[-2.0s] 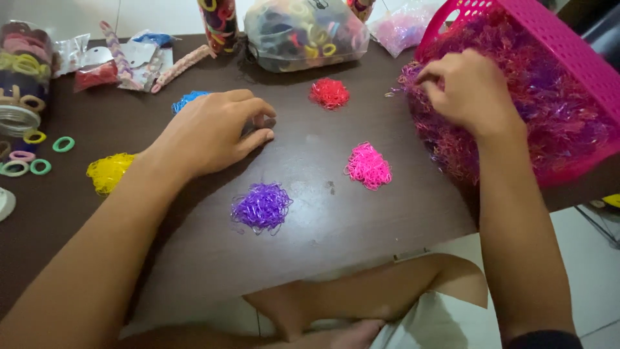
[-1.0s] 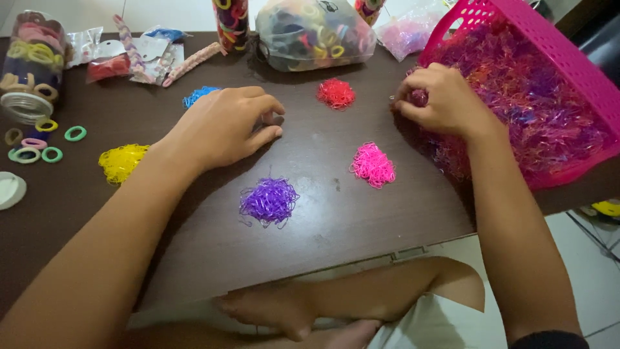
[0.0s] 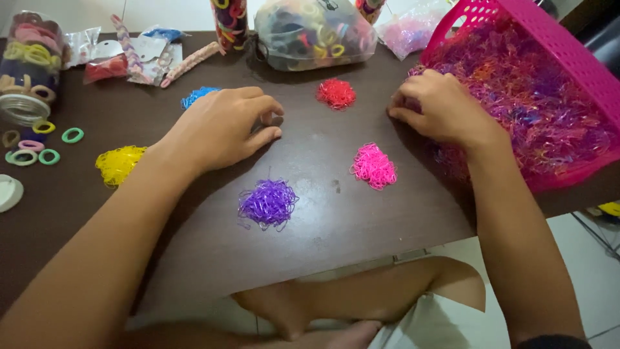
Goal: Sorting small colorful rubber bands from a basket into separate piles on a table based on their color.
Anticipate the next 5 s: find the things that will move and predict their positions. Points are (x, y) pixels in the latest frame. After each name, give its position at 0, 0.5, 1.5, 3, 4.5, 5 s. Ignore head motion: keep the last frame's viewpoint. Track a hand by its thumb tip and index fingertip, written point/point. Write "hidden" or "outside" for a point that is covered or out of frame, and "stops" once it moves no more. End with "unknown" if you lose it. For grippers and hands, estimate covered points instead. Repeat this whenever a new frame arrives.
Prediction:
small pink rubber band: hidden (413, 126) (387, 131) (404, 121) (402, 121) (375, 137)
right hand: (391, 115)/(399, 108) (430, 121)/(418, 115) (399, 136)/(390, 128) (410, 123)/(410, 119) (409, 112)/(400, 103) (388, 132)/(385, 131)

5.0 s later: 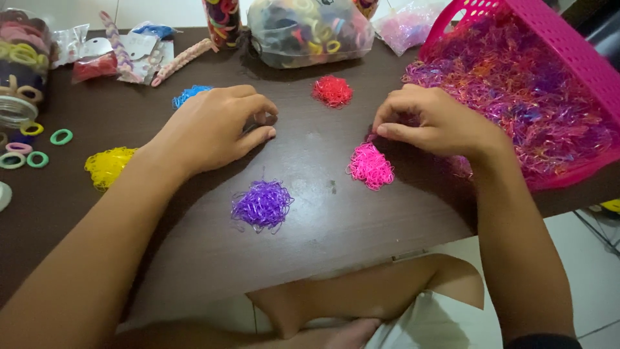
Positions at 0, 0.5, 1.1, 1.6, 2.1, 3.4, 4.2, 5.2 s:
small pink rubber band: (371, 135) (343, 138) hidden hidden hidden hidden hidden hidden
small purple rubber band: hidden hidden hidden hidden (403, 86) (310, 132) (286, 197) hidden
left hand: (267, 132)/(268, 119) (266, 133)/(259, 125) (291, 160)/(280, 120) (294, 165)/(282, 123) (294, 163)/(282, 124) (301, 140)/(302, 137) (274, 203)/(277, 194) (281, 207)/(285, 189)
right hand: (384, 130)/(381, 129) (371, 131)/(351, 138) (449, 60)/(438, 41) (410, 91)/(411, 84) (410, 91)/(410, 81) (314, 124)/(316, 123) (392, 94)/(396, 84) (406, 92)/(408, 82)

